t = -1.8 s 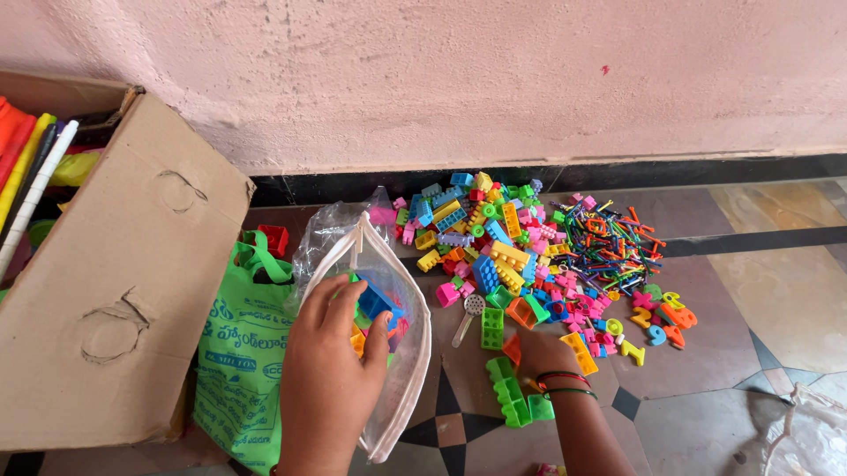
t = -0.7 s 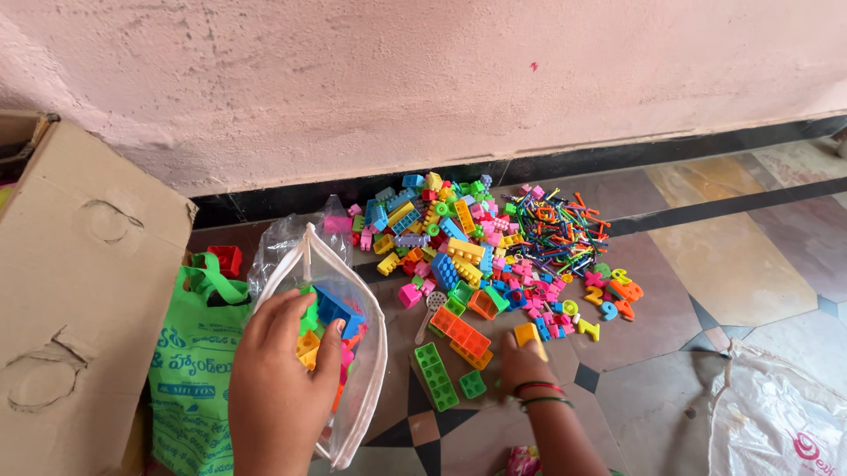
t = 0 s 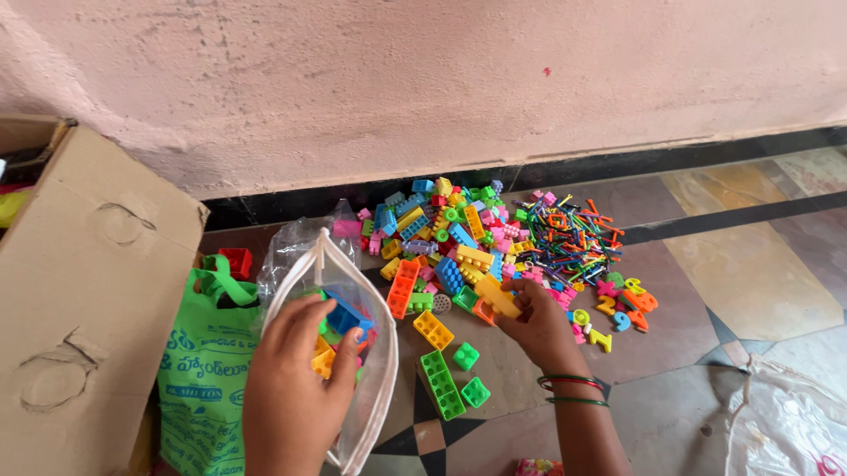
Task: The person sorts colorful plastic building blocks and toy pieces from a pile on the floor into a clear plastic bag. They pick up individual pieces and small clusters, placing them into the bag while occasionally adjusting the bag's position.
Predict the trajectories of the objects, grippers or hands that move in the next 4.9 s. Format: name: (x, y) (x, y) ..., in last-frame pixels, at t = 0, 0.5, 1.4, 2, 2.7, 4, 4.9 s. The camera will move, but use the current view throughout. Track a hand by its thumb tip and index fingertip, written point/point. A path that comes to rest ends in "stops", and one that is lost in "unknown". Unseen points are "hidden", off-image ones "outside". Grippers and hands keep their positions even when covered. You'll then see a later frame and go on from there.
clear zip bag with white trim: (336, 350) (318, 339) (324, 350) (332, 350) (332, 349) (377, 315) (320, 358)
long yellow block: (496, 296) (381, 335) (344, 359) (347, 369) (344, 361) (378, 343) (345, 360)
long green block: (442, 385) (442, 385) (442, 385) (442, 385) (442, 385) (442, 385) (419, 351)
small green square block: (466, 356) (463, 355) (458, 355) (445, 298) hidden hidden hidden
small green square block: (475, 393) (475, 393) (475, 393) (475, 393) (475, 393) (361, 346) (306, 347)
left hand: (352, 334)/(328, 303) (403, 376)/(387, 302) (350, 366)/(335, 315) (386, 371)/(354, 294) (344, 363)/(337, 330) (380, 349)/(362, 329) (312, 397)/(318, 349)
right hand: (497, 322)/(503, 293) (399, 393)/(395, 326) (459, 364)/(458, 341) (443, 327)/(460, 284) (471, 369)/(473, 337) (445, 314)/(453, 294) (430, 369)/(435, 339)

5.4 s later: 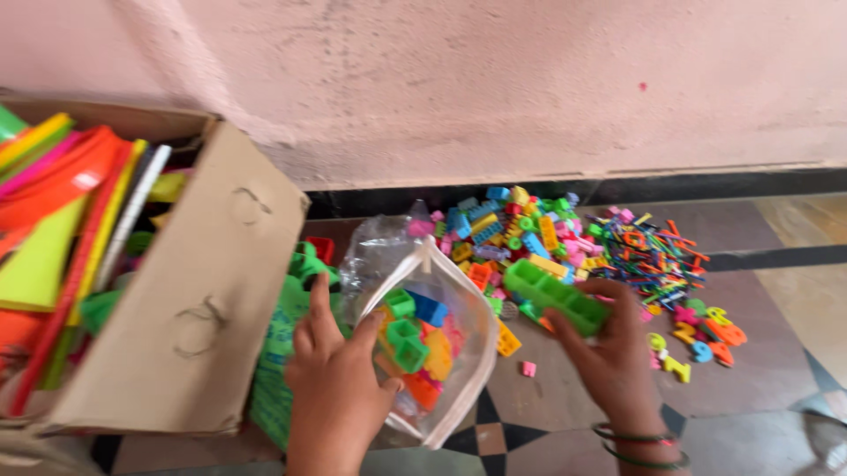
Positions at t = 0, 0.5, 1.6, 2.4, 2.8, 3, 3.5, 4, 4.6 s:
clear zip bag with white trim: (426, 344) (418, 311) (403, 348) (406, 343) (398, 363) (404, 353) (392, 346) (390, 346) (387, 353)
long yellow block: (437, 353) hidden (424, 360) (422, 356) (422, 358) (422, 358) (420, 353) (420, 354) hidden
long orange block: (478, 276) (478, 276) (478, 276) (478, 276) (478, 276) (478, 276) (478, 276) (484, 290) (436, 309)
yellow-orange block: (506, 340) (506, 340) (506, 340) (465, 266) (357, 317) (362, 307) stops
long green block: (556, 296) (399, 353) (384, 391) (376, 374) (375, 379) (375, 376) (374, 369) stops
lime green block: (494, 305) (494, 305) (494, 305) (494, 305) hidden hidden hidden (468, 297) (403, 328)
left hand: (391, 391)/(380, 310) (358, 344)/(361, 285) (381, 340)/(328, 284) (352, 360)/(339, 280) (349, 369)/(335, 285) (350, 364)/(337, 288) (347, 328)/(312, 284) (355, 334)/(315, 286) (339, 357)/(331, 282)
right hand: (550, 315)/(580, 287) (402, 373)/(407, 327) (503, 247)/(502, 247) (483, 283)/(492, 241) (372, 340)/(345, 330) (410, 292)/(389, 278) (477, 318)/(458, 281) (476, 315)/(478, 286) (435, 355)/(435, 310)

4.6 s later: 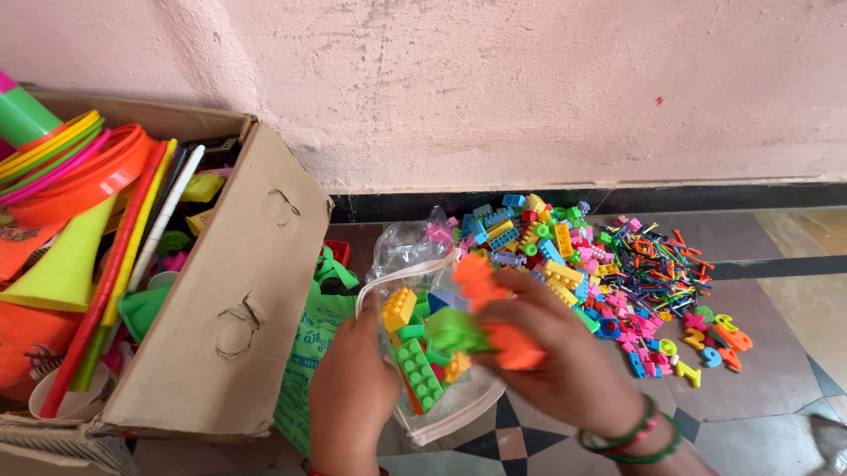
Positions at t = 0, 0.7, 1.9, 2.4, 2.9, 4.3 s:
clear zip bag with white trim: (426, 357) (424, 347) (465, 331) (457, 336) (472, 339) (493, 341)
long orange block: (492, 311) (427, 313) (497, 292) (493, 304) (517, 308) (529, 305)
long green block: (418, 374) (414, 380) (453, 363) (462, 370) (472, 370) (487, 371)
lime green block: (454, 331) (402, 327) (445, 300) (451, 317) (466, 313) (476, 309)
left hand: (380, 361)/(370, 287) (379, 366)/(370, 289) (435, 364)/(414, 283) (455, 350)/(404, 291) (445, 352)/(410, 286) (464, 362)/(431, 282)
right hand: (482, 357)/(485, 313) (425, 376)/(411, 321) (504, 281)/(506, 251) (575, 293)/(579, 278) (563, 348)/(569, 317) (528, 315)/(533, 293)

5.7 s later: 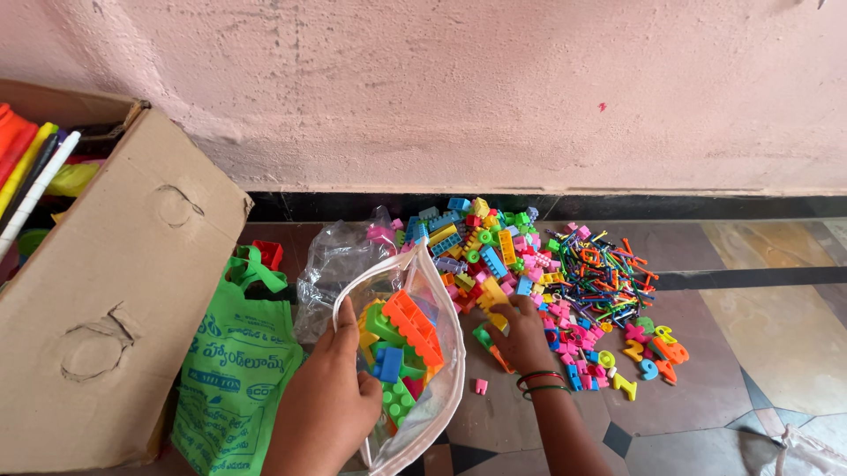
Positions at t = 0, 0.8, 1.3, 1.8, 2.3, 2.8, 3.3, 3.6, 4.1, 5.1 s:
clear zip bag with white trim: (402, 357) (404, 361) (421, 355) (429, 348) (426, 357) (402, 364) (399, 362) (401, 360) (415, 369) (397, 363)
long orange block: (413, 328) (406, 314) (420, 325) (427, 311) (432, 320) (412, 323) (409, 318) (412, 318) (418, 325) (408, 321)
long green block: (397, 401) (399, 409) (407, 427) hidden hidden hidden hidden hidden hidden hidden
blue studded block: (388, 364) (390, 371) (390, 375) (410, 339) (397, 379) (401, 363) (398, 356) (400, 357) (407, 365) (394, 367)
yellow studded block: (494, 294) (427, 347) (418, 397) (413, 398) (404, 405) (395, 411) hidden hidden hidden (387, 408)
orange square block: (502, 357) (502, 357) (502, 357) (502, 357) (502, 357) (502, 357) (502, 357) (517, 337) (437, 348) (358, 353)
green sloped block: (516, 366) (516, 366) (516, 366) (516, 366) (516, 366) (516, 366) (498, 350) (487, 342) (471, 327) (377, 327)
left hand: (363, 381)/(338, 291) (368, 394)/(348, 297) (378, 396)/(366, 298) (392, 403)/(386, 303) (382, 402)/(376, 303) (385, 389)/(339, 296) (396, 384)/(339, 294) (396, 387)/(343, 296) (404, 405)/(365, 304) (381, 396)/(331, 295)
right hand: (486, 327)/(494, 307) (449, 375)/(428, 344) (451, 409)/(421, 383) (412, 411)/(397, 352) (405, 399)/(403, 353) (530, 332)/(536, 300) (501, 372)/(514, 332) (518, 350)/(526, 325) (445, 356)/(462, 303) (480, 350)/(490, 319)

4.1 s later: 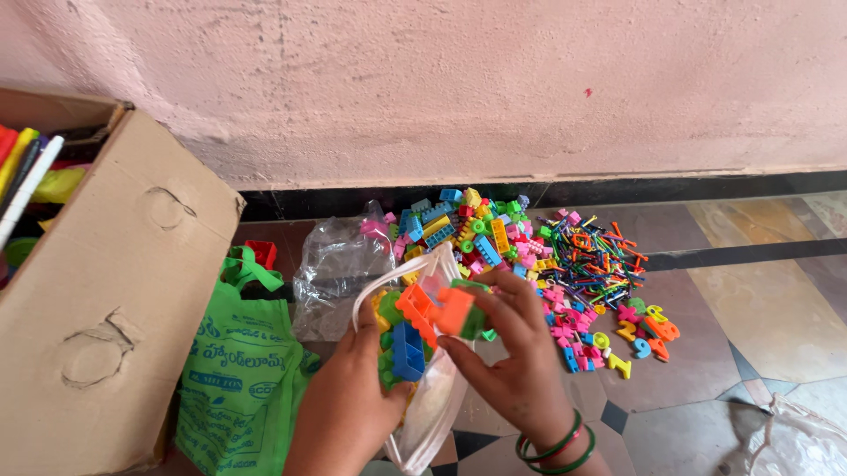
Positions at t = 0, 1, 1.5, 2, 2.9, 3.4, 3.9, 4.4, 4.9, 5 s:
clear zip bag with white trim: (416, 354) (398, 350) (394, 351) (405, 354) (368, 341) (371, 343) (354, 348) (379, 353) (385, 351) (380, 356)
long orange block: (417, 312) (407, 308) (404, 307) (415, 309) (380, 303) (383, 308) (375, 313) (399, 324) (395, 316) (390, 313)
blue studded block: (408, 352) (395, 354) (394, 354) (409, 354) (372, 348) (375, 353) (364, 354) (383, 361) stops
yellow studded block: hidden (390, 394) (388, 393) (377, 394) (358, 395) (361, 399) (350, 410) (382, 400) (396, 400) (384, 411)
orange square block: (453, 311) (365, 336) (360, 338) (346, 339) (324, 340) (314, 347) hidden hidden hidden hidden
green sloped block: (472, 307) (381, 313) (377, 313) (388, 314) (349, 310) (351, 315) (339, 319) (361, 323) stops
green block: (484, 322) (486, 322) (489, 320) (384, 360) (343, 359) (347, 362) (340, 364) (356, 368) (366, 370) (359, 372)
small orange block: hidden hidden hidden hidden (476, 305) (474, 268) (317, 346) (338, 346) (350, 344) (346, 344)
left hand: (406, 390)/(364, 294) (383, 382)/(330, 285) (383, 381)/(329, 284) (402, 403)/(349, 293) (301, 364)/(313, 316) (307, 373)/(313, 310) (322, 379)/(292, 305) (337, 375)/(328, 294) (346, 367)/(330, 299) (335, 359)/(327, 291)
right hand: (446, 340)/(461, 288) (478, 335)/(486, 305) (491, 336)/(496, 324) (448, 361)/(433, 337) (467, 324)/(474, 305) (491, 296)/(496, 258) (336, 450)/(369, 407) (416, 409)/(405, 395) (441, 380)/(424, 365) (436, 397)/(419, 385)

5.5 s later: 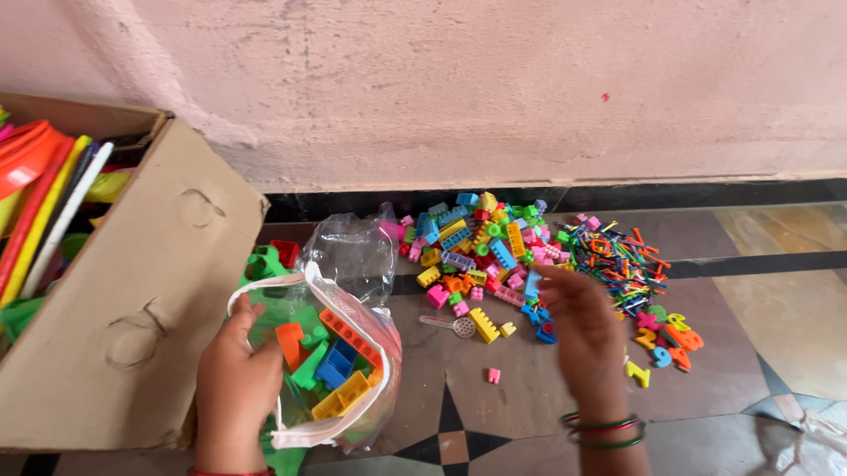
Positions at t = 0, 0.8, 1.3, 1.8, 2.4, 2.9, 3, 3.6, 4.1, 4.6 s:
clear zip bag with white trim: (324, 360) (331, 354) (310, 349) (330, 306) (358, 247) (338, 234) stops
green printed tote bag: (271, 311) (271, 311) (271, 311) (271, 311) (271, 311) (271, 311) (271, 311) (228, 386) (249, 347) (148, 397)
small metal toy strainer spoon: (454, 325) (454, 325) hidden hidden hidden (426, 288) (432, 290) (432, 311) (352, 299) hidden
long orange block: (351, 337) (361, 329) (351, 330) (369, 275) (386, 230) (372, 215) stops
blue studded block: (336, 364) (342, 365) (333, 359) (373, 301) (393, 257) (375, 241) stops
yellow studded block: (341, 397) (354, 400) (344, 389) (397, 315) (407, 275) hidden hidden hidden hidden hidden
small orange block: (288, 344) (302, 333) (300, 321) (327, 285) (361, 221) (341, 213) stops
left hand: (272, 343)/(255, 304) (299, 338)/(276, 290) (313, 322)/(261, 277) (344, 302)/(290, 271) (386, 319)/(362, 278) (337, 307)/(311, 288) (330, 305)/(306, 289) (319, 286)/(281, 266) (253, 238)/(258, 230) (198, 290)/(201, 237)
right hand: (549, 301)/(541, 284) (462, 357)/(462, 345) (448, 355)/(453, 333) (433, 354)/(443, 326) (415, 315)/(411, 306) (412, 311)/(408, 305) (411, 324)/(408, 319) (417, 344)/(425, 345) (351, 341)/(374, 354) (292, 313)/(289, 293)

